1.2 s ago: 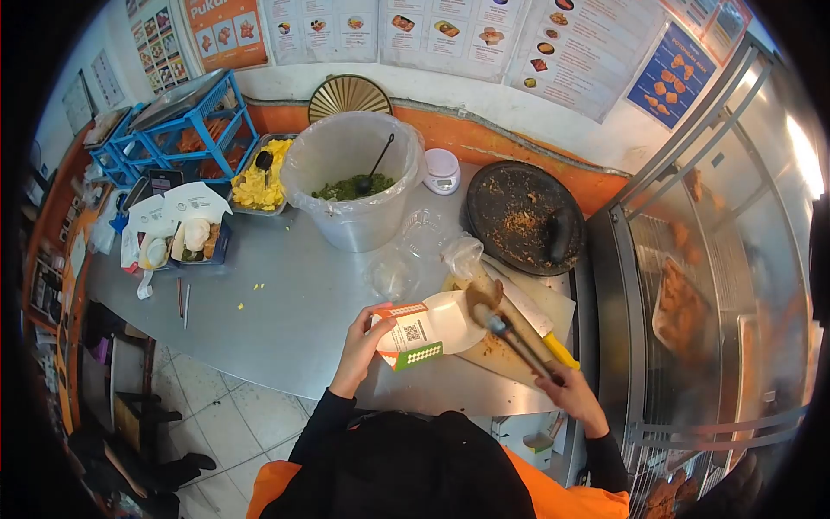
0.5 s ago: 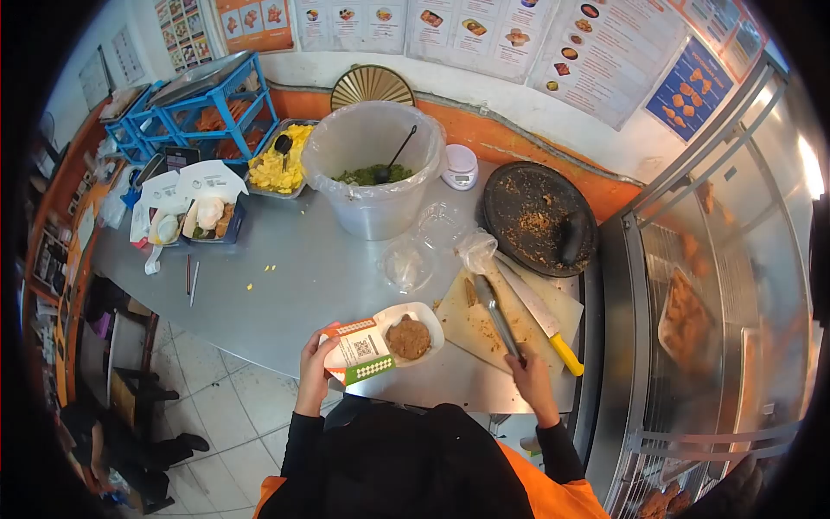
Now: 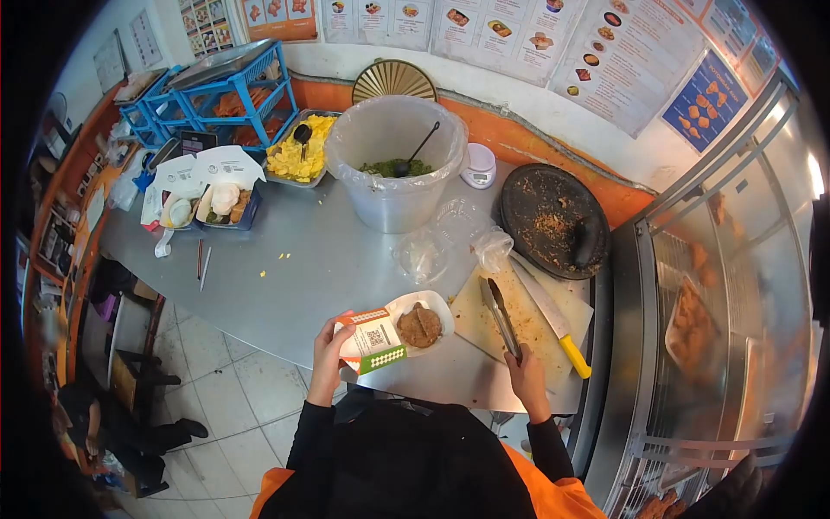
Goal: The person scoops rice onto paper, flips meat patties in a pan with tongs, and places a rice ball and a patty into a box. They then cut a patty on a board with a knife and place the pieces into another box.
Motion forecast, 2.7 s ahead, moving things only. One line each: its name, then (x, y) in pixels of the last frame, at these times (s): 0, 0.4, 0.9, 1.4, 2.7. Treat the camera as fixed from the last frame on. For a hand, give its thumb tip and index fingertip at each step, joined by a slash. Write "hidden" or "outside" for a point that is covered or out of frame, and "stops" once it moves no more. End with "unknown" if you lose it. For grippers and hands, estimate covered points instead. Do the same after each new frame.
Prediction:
orange, green and white takeaway box: (393, 332) (391, 325) (330, 291) (314, 288) (86, 316)
brown meat patty: (419, 326) (418, 326) (351, 319) hidden hidden
metal tongs: (502, 319) (507, 328) (539, 318) (539, 318) hidden
left hand: (351, 327)/(352, 314) (366, 336)/(336, 311) (316, 294)/(280, 269) (278, 303)/(289, 281) (79, 322)/(90, 315)
right hand: (507, 357)/(518, 356) (506, 358)/(526, 344) (373, 300)/(377, 273) (337, 295)/(346, 295) (131, 181)/(134, 182)

